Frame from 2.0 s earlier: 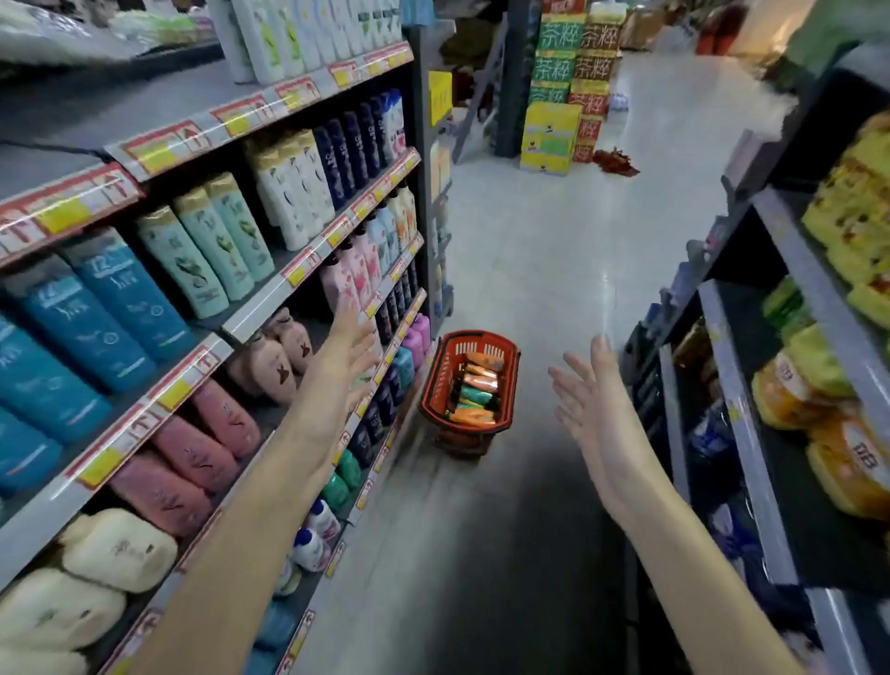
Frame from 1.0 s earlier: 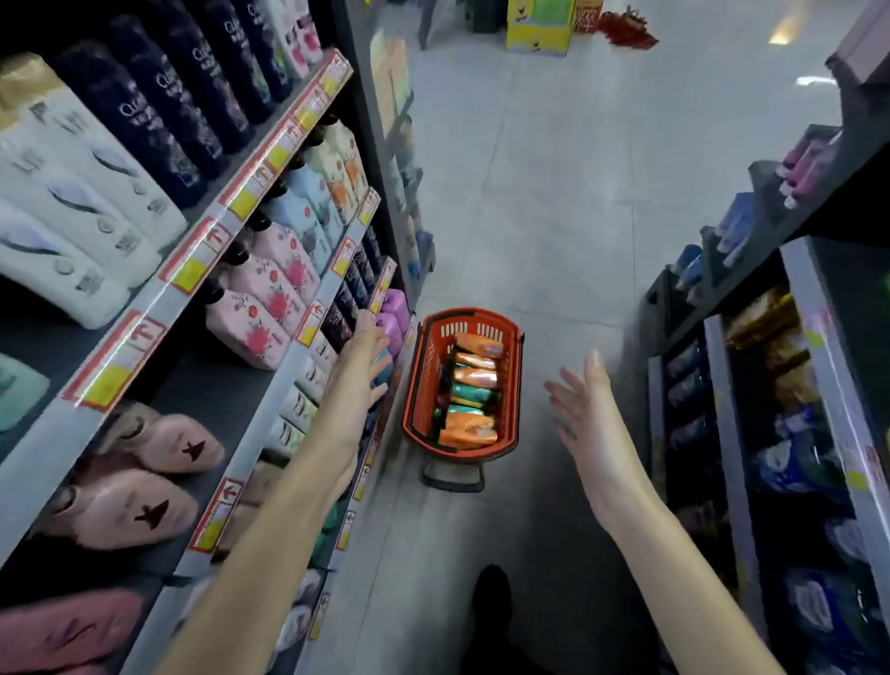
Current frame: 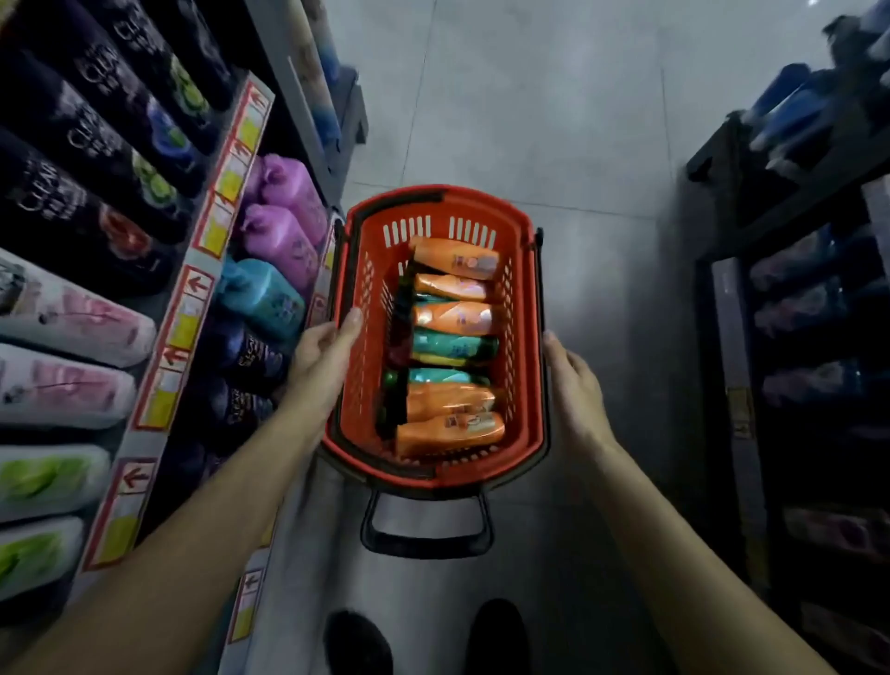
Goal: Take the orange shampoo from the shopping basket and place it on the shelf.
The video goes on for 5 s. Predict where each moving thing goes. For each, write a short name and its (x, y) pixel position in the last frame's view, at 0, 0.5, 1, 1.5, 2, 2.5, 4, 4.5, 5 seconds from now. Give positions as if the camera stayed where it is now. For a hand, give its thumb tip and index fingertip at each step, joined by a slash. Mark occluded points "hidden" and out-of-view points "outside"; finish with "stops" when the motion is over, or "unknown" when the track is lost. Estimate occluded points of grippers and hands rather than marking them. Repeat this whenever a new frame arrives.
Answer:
red shopping basket: (437, 341) (437, 340) (436, 358) (432, 434) (424, 530) (415, 665) outside outside outside
left hand: (358, 310)/(355, 326) (341, 340)/(314, 338) (338, 370)/(313, 357) (325, 458)/(297, 441) (308, 573)/(280, 544) outside outside outside outside
right hand: (546, 330)/(531, 343) (529, 347)/(545, 349) (540, 382)/(545, 375) (540, 467)/(545, 454) (544, 609)/(547, 585) outside outside outside outside

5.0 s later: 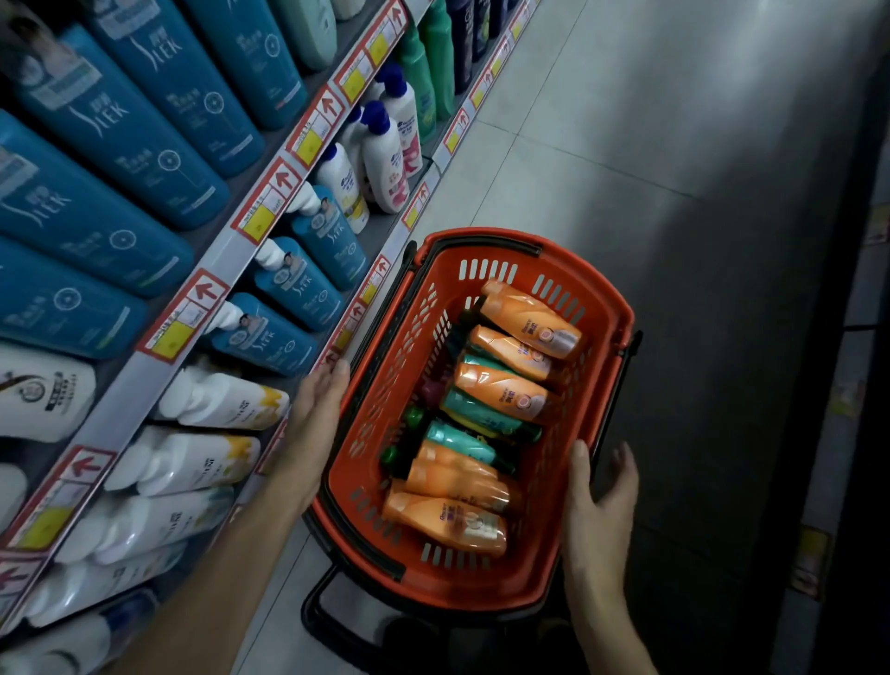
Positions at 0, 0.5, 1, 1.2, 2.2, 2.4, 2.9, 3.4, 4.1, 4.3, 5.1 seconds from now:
orange shampoo bottle with pink label: (502, 391) (502, 391) (502, 391) (502, 391) (500, 375) (501, 370) (472, 357) hidden hidden hidden hidden
left hand: (345, 358)/(341, 361) (314, 300)/(353, 295) (446, 330)/(437, 349) (477, 343)/(477, 362) (514, 371)/(501, 389) (518, 371)/(508, 379) (467, 343)/(458, 340) unknown
right hand: (584, 435)/(627, 434) (698, 256)/(613, 266) (623, 224)/(577, 234) (573, 245)/(553, 262) (521, 338)/(531, 313) (517, 342)/(526, 313) (531, 311)/(520, 294) unknown

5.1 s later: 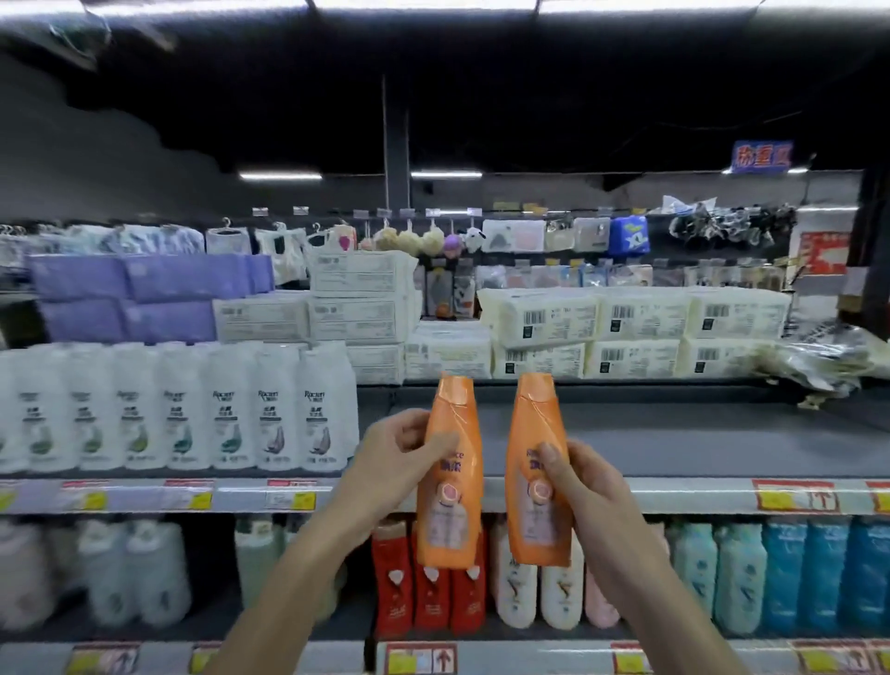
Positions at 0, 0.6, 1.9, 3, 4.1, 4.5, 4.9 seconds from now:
orange shampoo bottle with pink label: (449, 473) (399, 391) (386, 393) stops
orange shampoo bottle with pink label: (538, 470) (449, 397) (428, 397) stops
left hand: (454, 436)/(456, 427) (414, 382)/(415, 349) (394, 380)/(408, 346) (410, 379)/(411, 343) (440, 340)/(408, 297) (425, 366)/(441, 369) unknown
right hand: (543, 447)/(525, 445) (450, 384)/(451, 375) (430, 388)/(436, 371) (431, 397)/(440, 377) (442, 368)/(463, 364) (548, 411)/(531, 390) (671, 550)/(666, 497)

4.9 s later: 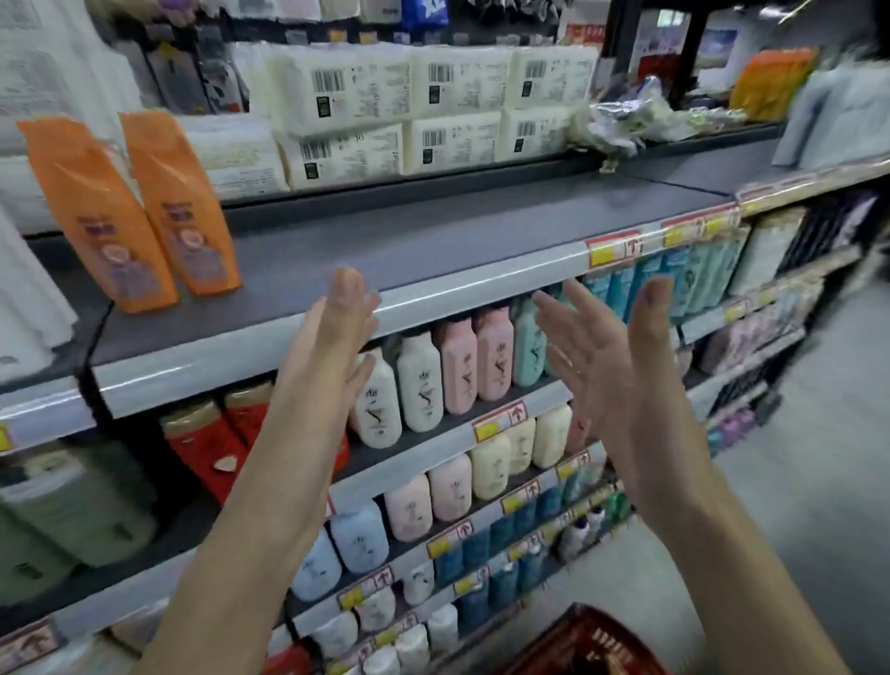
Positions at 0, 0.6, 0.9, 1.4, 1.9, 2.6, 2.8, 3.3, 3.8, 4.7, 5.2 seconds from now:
orange shampoo bottle with pink label: hidden outside outside outside outside outside outside outside outside (606, 557) (654, 430)
orange shampoo bottle with pink label: hidden outside outside outside outside outside outside outside outside (635, 562) (682, 430)
right hand: (658, 317)/(547, 268) (790, 510)/(720, 480) (819, 521)/(746, 523) (741, 575)/(701, 579) (670, 639)/(653, 655) outside outside outside outside (644, 556)/(631, 548) (697, 420)/(673, 415)

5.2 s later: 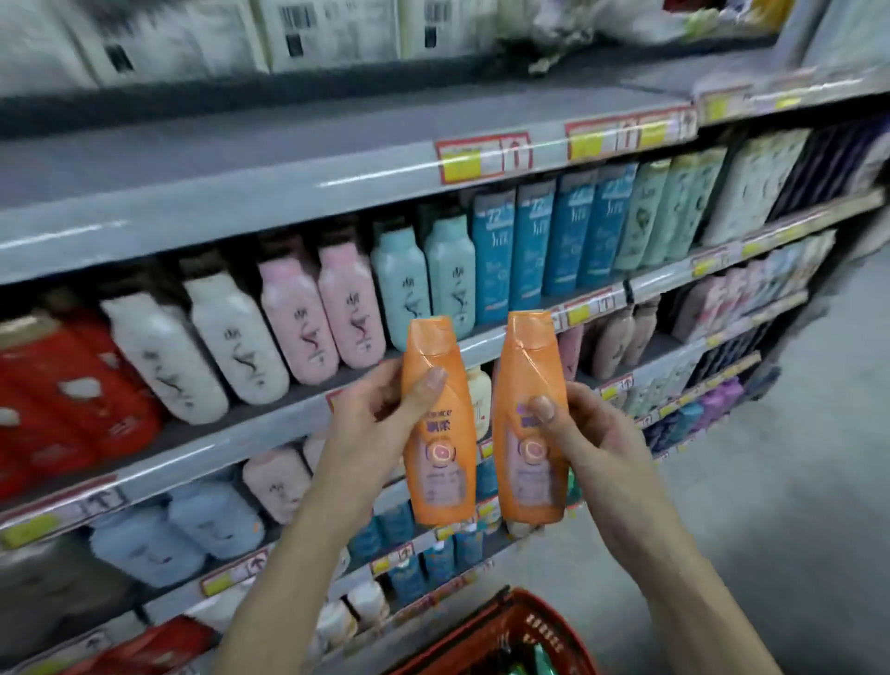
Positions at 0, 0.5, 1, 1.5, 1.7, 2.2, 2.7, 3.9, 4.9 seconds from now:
orange shampoo bottle with pink label: (438, 422) hidden hidden hidden hidden outside outside hidden hidden
orange shampoo bottle with pink label: (530, 418) (366, 74) hidden outside outside outside outside outside hidden
left hand: (440, 375)/(449, 363) outside unknown
right hand: (541, 406)/(525, 397) (414, 65)/(387, 74) unknown

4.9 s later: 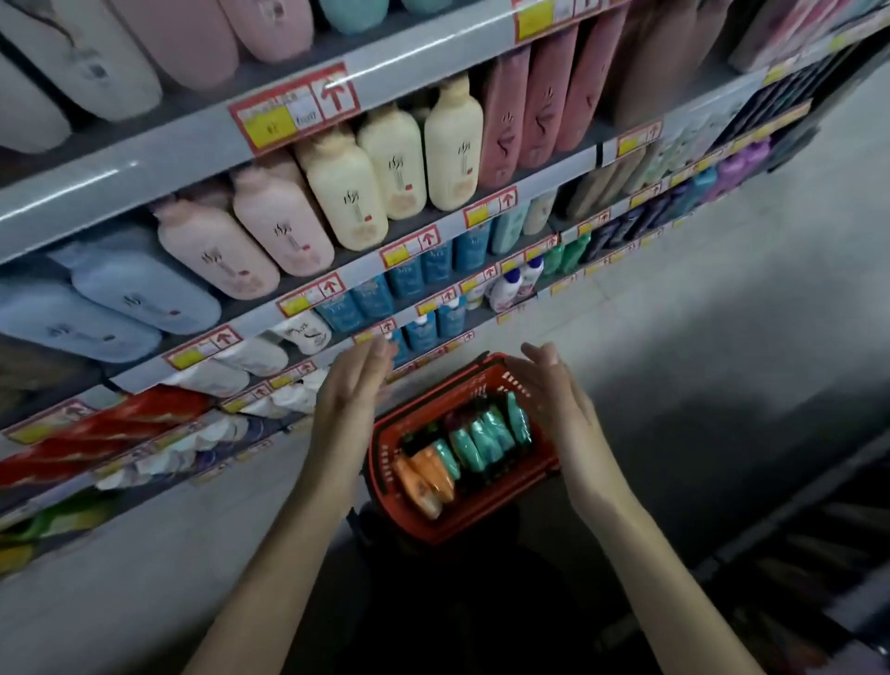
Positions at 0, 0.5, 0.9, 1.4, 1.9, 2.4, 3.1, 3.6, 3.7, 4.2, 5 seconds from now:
orange shampoo bottle with beige label: (417, 487) (417, 487) (417, 487) (411, 477) (408, 471) (400, 446) (389, 384) (371, 286) (353, 244) hidden hidden
orange shampoo bottle with beige label: (432, 475) (432, 475) (432, 475) (427, 462) (426, 464) (430, 459) (446, 400) (468, 289) (471, 247) hidden hidden
left hand: (386, 337)/(396, 334) (398, 431)/(402, 443) (417, 458)/(418, 467) (418, 472)/(414, 482) (419, 471)/(420, 478) (408, 441)/(402, 438) (393, 367)/(394, 367) (373, 253)/(383, 257) (358, 207)/(369, 211) unknown
right hand: (548, 345)/(512, 340) (451, 413)/(450, 412) (444, 440)/(447, 443) (431, 471)/(439, 466) (428, 480)/(438, 466) (423, 483)/(429, 462) (455, 389)/(446, 388) (479, 258)/(459, 275) (482, 211)/(460, 228) unknown

